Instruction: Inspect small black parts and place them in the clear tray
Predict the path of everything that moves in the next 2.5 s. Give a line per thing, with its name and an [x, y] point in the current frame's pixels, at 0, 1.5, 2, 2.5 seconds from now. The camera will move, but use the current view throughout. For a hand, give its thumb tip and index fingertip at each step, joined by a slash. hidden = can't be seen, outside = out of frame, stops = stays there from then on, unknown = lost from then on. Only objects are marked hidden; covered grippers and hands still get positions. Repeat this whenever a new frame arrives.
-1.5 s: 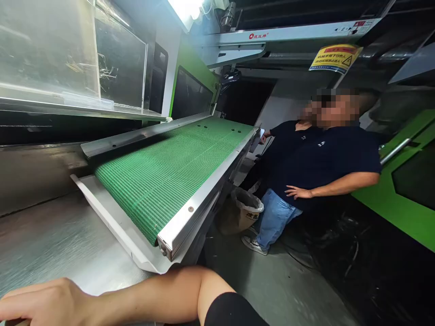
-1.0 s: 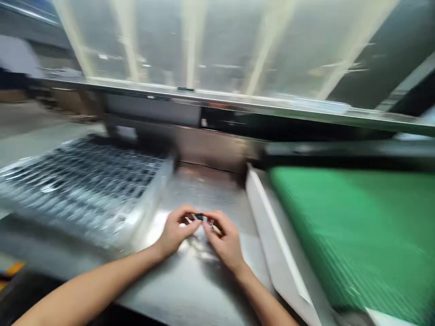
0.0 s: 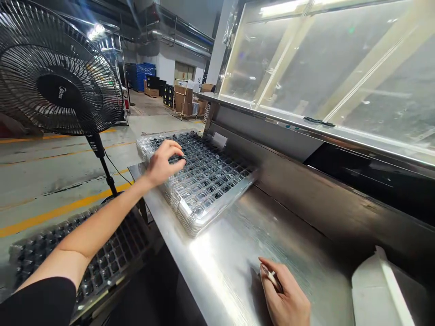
white-handled trimming knife: [273, 279] hidden hidden [266, 271]
left hand: [183, 160]/[182, 158] [173, 163]/[174, 166] [175, 163]/[176, 165] [189, 215]/[197, 215]

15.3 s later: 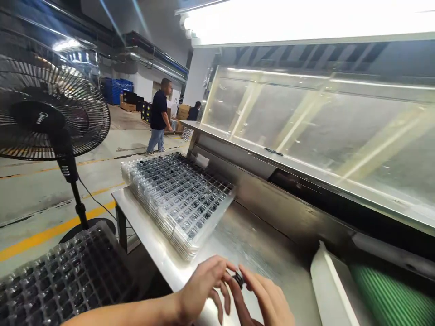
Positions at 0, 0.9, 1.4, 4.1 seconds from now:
small black plastic part: [239, 280] [221, 247] [231, 245] [249, 259]
white-handled trimming knife: hidden [231, 276] [249, 299] [271, 279]
left hand: [224, 259]/[236, 273] [221, 240]/[225, 241] [235, 237]/[236, 238] [253, 262]/[252, 262]
right hand: [241, 282]/[242, 268] [249, 272]/[248, 263] [248, 282]/[246, 280] [256, 274]/[253, 276]

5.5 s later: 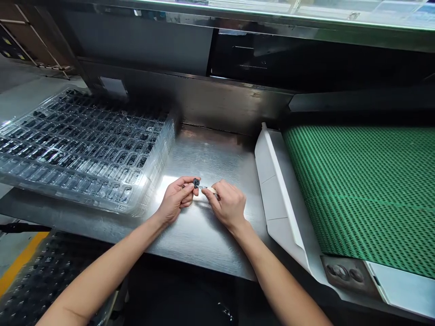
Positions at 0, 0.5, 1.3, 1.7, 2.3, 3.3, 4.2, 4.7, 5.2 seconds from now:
white-handled trimming knife: [211, 190] [217, 187] [220, 192] [210, 202] [204, 200] [217, 191] [210, 189] [210, 190] [215, 186]
left hand: [197, 183]/[199, 178] [197, 184]/[200, 179] [204, 190]/[204, 186] [190, 180]/[187, 178] [189, 180]/[187, 181] [198, 185]/[200, 179] stops
right hand: [205, 187]/[213, 195] [212, 183]/[215, 193] [212, 185]/[212, 195] [200, 191]/[198, 190] [194, 192]/[193, 193] [207, 184]/[204, 186] [205, 188]/[212, 195] [204, 188]/[212, 195] [214, 183]/[215, 193]

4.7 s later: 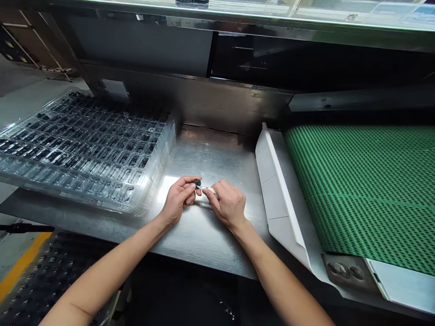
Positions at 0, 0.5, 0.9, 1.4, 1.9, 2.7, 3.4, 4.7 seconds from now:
left hand: [197, 183]/[200, 178] [198, 183]/[201, 179] [203, 190]/[209, 186] [202, 192]/[206, 189] [195, 207]/[197, 206] [75, 154]/[85, 153] [97, 159]/[100, 157] [43, 165]/[63, 156]
right hand: [206, 188]/[213, 195] [215, 183]/[216, 193] [205, 188]/[206, 199] [204, 193]/[207, 201] [207, 191]/[210, 187] [207, 193]/[203, 193] [206, 195]/[202, 194] [207, 197]/[202, 195]

